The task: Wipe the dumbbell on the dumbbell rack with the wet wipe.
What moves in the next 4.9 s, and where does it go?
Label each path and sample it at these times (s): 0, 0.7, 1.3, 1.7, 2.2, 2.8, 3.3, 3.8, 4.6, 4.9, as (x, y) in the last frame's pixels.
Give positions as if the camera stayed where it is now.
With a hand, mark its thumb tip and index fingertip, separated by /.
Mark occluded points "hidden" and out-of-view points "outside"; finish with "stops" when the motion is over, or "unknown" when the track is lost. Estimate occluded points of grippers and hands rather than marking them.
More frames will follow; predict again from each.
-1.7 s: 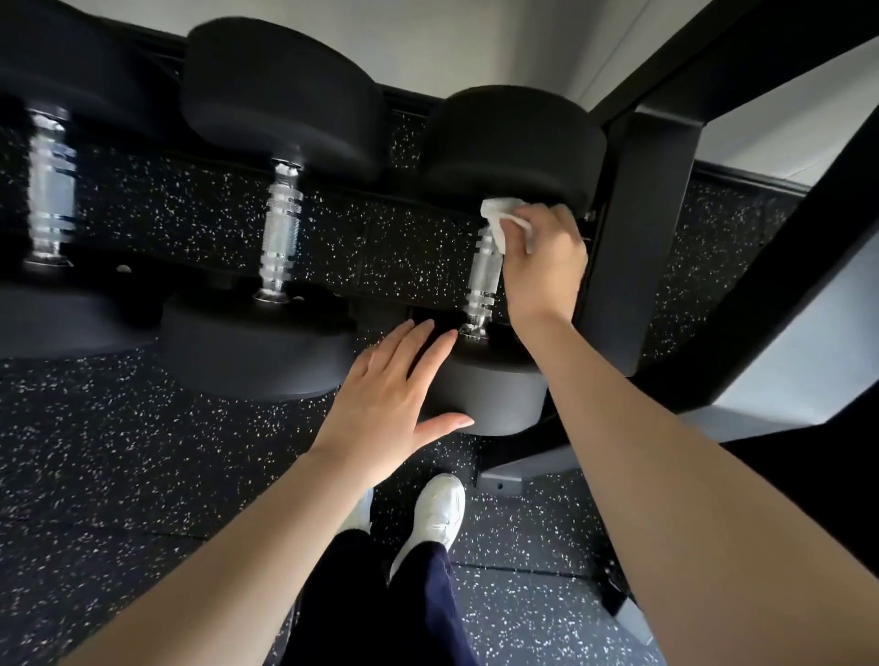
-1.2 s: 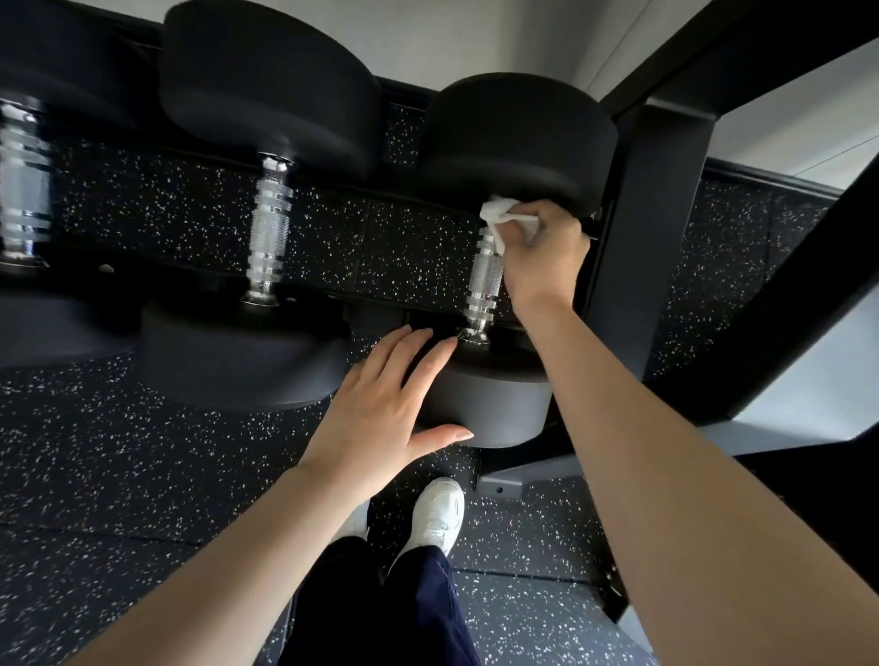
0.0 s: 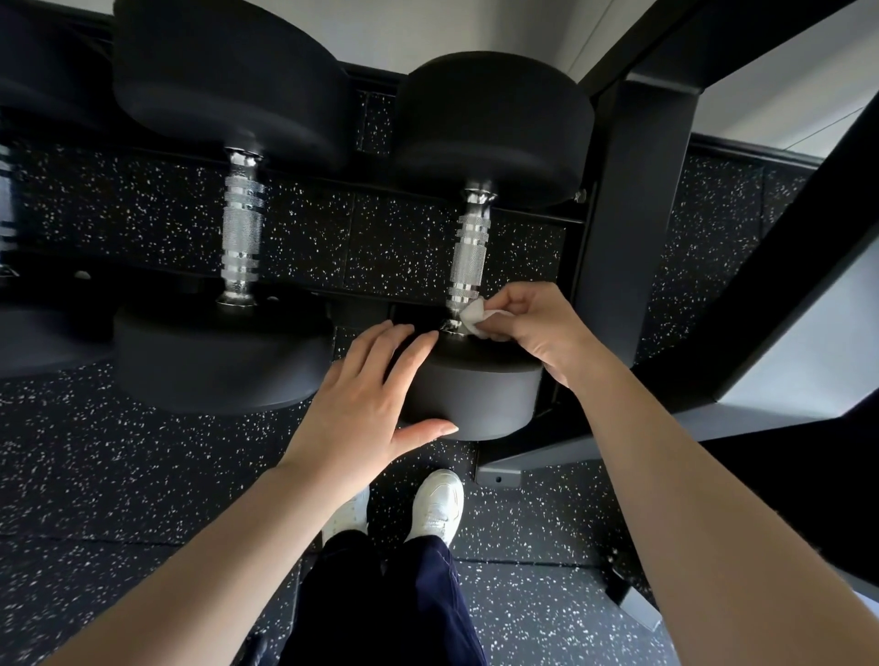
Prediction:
white wet wipe: (479, 317) (481, 309) (487, 219) (482, 221) (469, 286) (488, 311) (444, 312) (446, 315) (451, 217) (457, 206)
right hand: (473, 327)/(482, 318) (473, 308)/(493, 301) (486, 213)/(504, 215) (484, 225)/(493, 209) (479, 288)/(480, 275) (484, 309)/(478, 305) (433, 315)/(423, 313) (435, 312)/(445, 319) (444, 204)/(456, 216) (462, 197)/(467, 200)

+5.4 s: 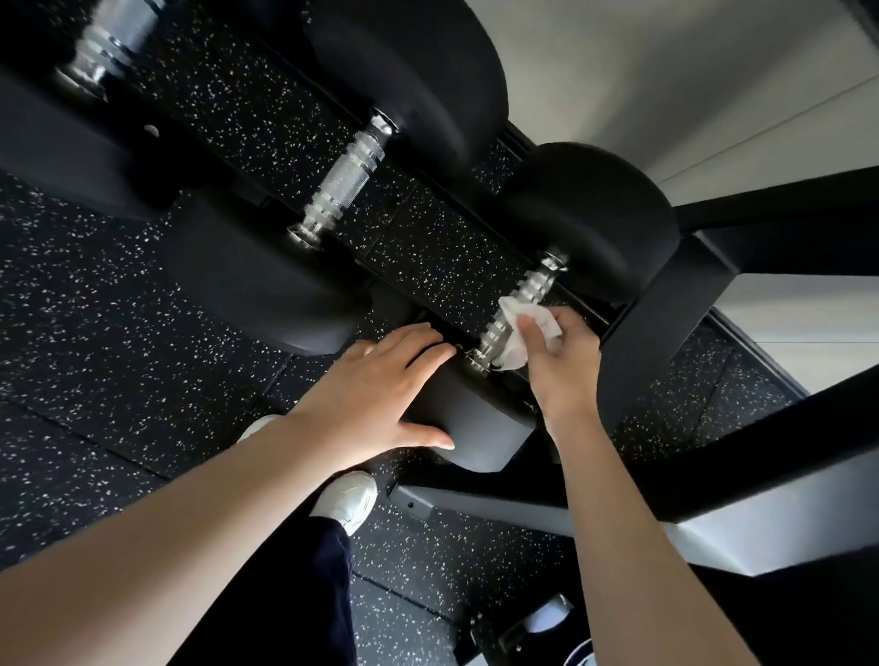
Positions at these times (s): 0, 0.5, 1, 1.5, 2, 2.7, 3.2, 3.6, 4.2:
white wet wipe: (525, 330) (487, 297) (368, 153) (377, 151) (373, 153) (380, 129) (325, 201) (317, 238) (336, 225)
left hand: (453, 440)/(445, 346) (372, 357)/(354, 274) (253, 280)/(256, 219) (245, 271)/(256, 221) (251, 268)/(263, 218) (255, 264)/(263, 221) (253, 265)/(261, 221) stops
right hand: (524, 316)/(524, 316) (529, 257)/(490, 286) (390, 147)/(383, 135) (374, 143)/(380, 134) (379, 149)/(384, 141) (382, 127)/(385, 129) (331, 192)/(335, 181) (312, 235)/(321, 236) (335, 220)/(342, 218)

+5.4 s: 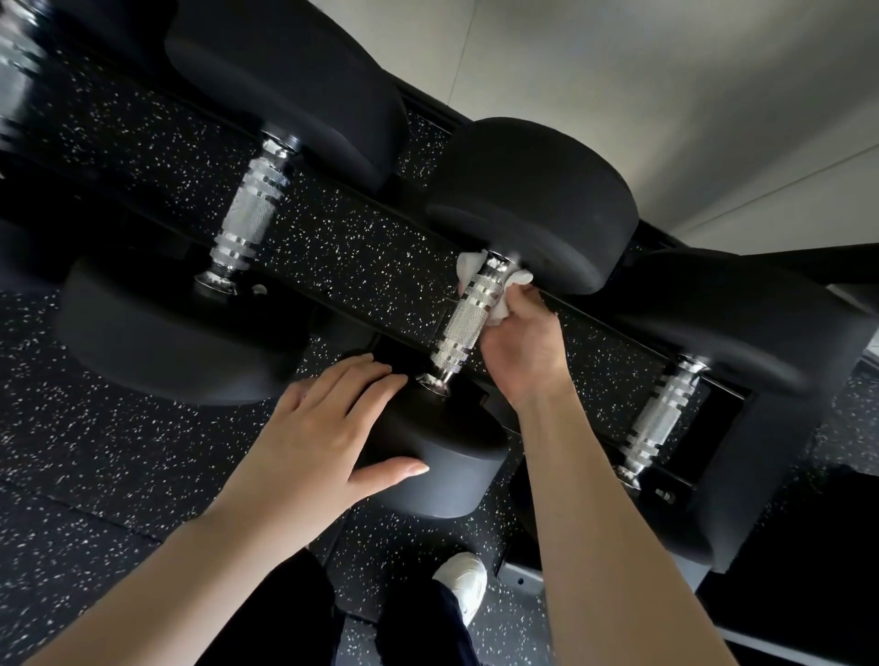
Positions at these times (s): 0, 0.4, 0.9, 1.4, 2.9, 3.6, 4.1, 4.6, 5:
white wet wipe: (497, 284) (490, 295) (482, 323) (466, 366) (430, 343) (479, 265) (469, 285) (315, 229) (282, 160)
left hand: (426, 448)/(396, 386) (426, 448)/(396, 386) (428, 451)/(396, 384) (426, 452)/(397, 384) (413, 454)/(388, 384) (414, 455)/(389, 385) (352, 427)/(336, 352) (197, 358)/(179, 295) (168, 350)/(171, 276)
right hand: (493, 290)/(488, 275) (486, 305)/(486, 286) (473, 345)/(485, 319) (454, 389)/(467, 355) (419, 343)/(434, 343) (479, 261)/(483, 255) (464, 285)/(466, 283) (313, 228)/(315, 226) (280, 167)/(290, 152)

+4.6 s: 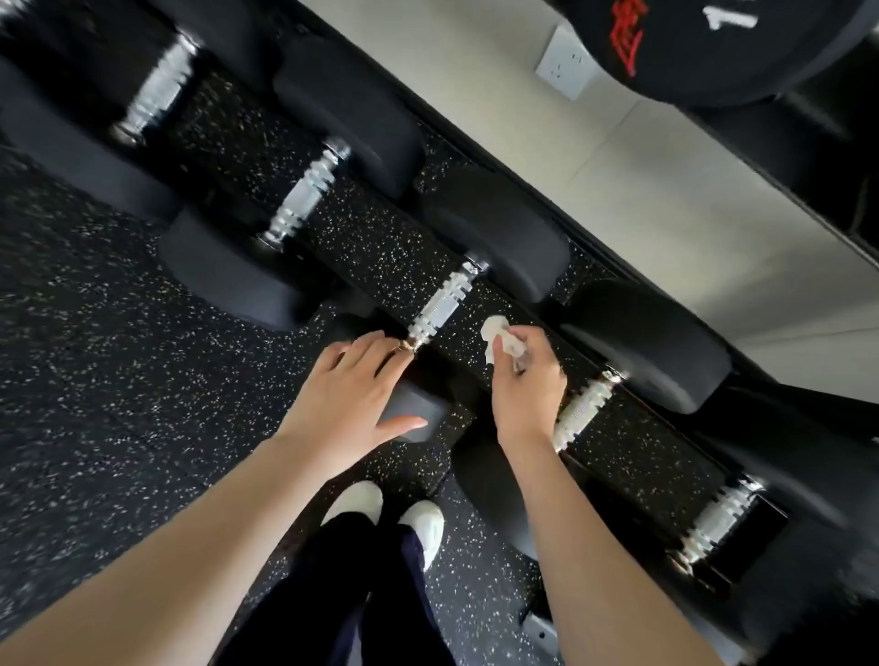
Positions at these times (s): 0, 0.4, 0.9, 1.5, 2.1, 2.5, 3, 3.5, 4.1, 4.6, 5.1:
white wet wipe: (501, 338) (475, 277) (457, 279) (422, 355) (425, 353) (430, 349) (469, 300) (477, 287) (447, 310) (433, 351) (424, 351)
left hand: (422, 414)/(396, 360) (394, 400)/(383, 341) (391, 400)/(387, 346) (390, 401)/(381, 335) (390, 401)/(382, 342) stops
right hand: (502, 338)/(501, 335) (473, 282)/(481, 272) (463, 288)/(467, 275) (424, 354)/(419, 346) (411, 349)/(417, 347) (429, 350)/(435, 344) (470, 296)/(476, 291) (472, 286)/(483, 283) (439, 322)/(452, 301) (425, 365)/(430, 346) (417, 347)/(414, 339)

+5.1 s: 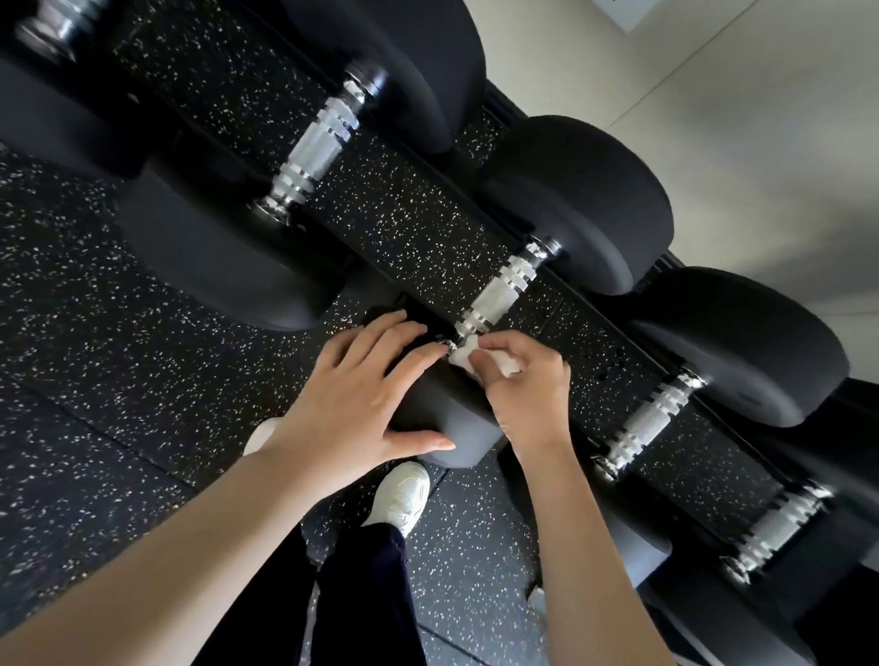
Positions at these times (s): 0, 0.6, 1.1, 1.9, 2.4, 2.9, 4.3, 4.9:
white wet wipe: (482, 358) (462, 343) (449, 320) (488, 282) (512, 245) (538, 304) (345, 91) (359, 110)
left hand: (448, 435)/(435, 351) (429, 427)/(431, 342) (427, 424)/(429, 344) (432, 422)/(430, 343) (434, 424)/(430, 343) (434, 429)/(429, 345) (211, 256)/(224, 206) (208, 254)/(223, 205)
right hand: (471, 352)/(470, 345) (443, 344)/(435, 330) (442, 315)/(451, 311) (479, 279)/(480, 271) (511, 262)/(513, 245) (535, 292)/(545, 291) (345, 72)/(363, 76) (358, 102)/(371, 97)

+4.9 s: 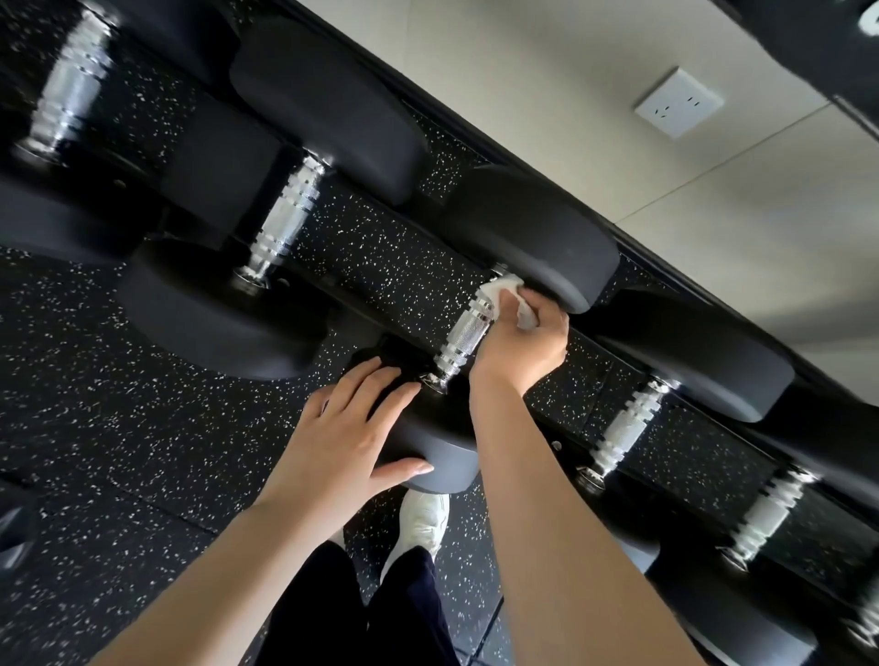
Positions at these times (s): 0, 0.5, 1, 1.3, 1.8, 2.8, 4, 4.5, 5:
white wet wipe: (505, 298) (490, 299) (444, 375) (439, 387) (447, 383) (504, 303) (465, 335) (461, 349) (460, 356)
right hand: (505, 293)/(514, 286) (494, 297)/(498, 290) (441, 370)/(448, 368) (442, 386)/(448, 381) (438, 386)/(454, 382) (507, 299)/(515, 303) (467, 353)/(476, 326) (463, 372)/(468, 344) (461, 364)/(472, 355)

